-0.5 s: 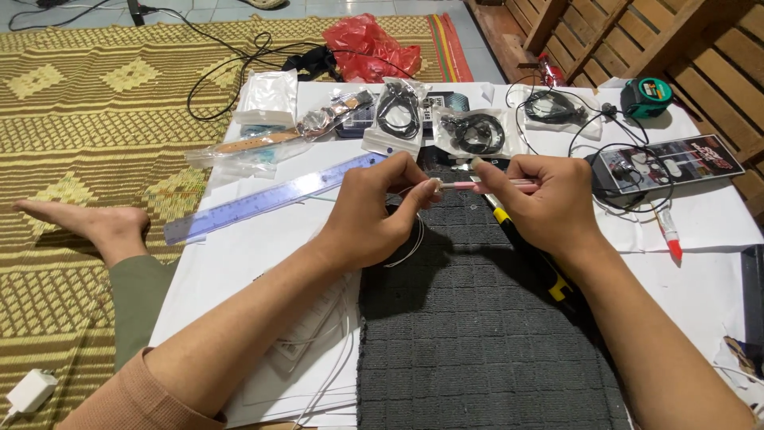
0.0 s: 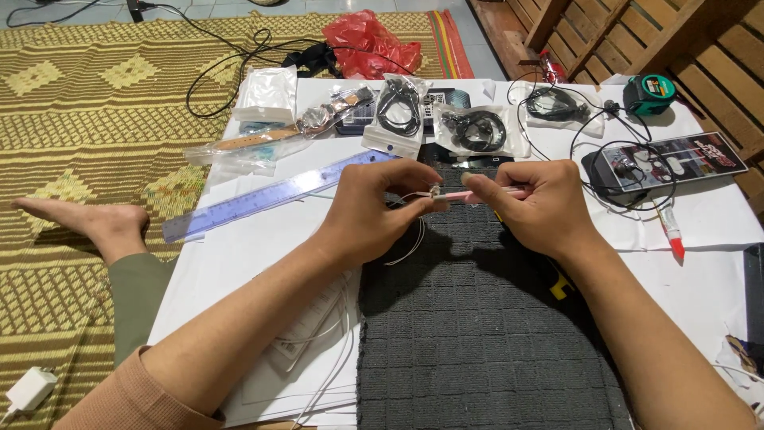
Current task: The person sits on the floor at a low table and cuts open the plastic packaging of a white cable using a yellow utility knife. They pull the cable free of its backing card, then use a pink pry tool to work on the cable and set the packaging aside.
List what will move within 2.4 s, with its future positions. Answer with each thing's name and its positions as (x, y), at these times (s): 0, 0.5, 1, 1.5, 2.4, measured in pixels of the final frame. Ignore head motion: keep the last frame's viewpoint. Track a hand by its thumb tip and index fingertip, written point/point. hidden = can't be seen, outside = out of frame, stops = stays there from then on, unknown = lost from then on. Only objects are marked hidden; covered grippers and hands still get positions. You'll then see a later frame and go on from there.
right hand: (471, 180)/(504, 212) (466, 201)/(477, 220) (467, 196)/(477, 217) (466, 198)/(485, 224) (465, 195)/(470, 223)

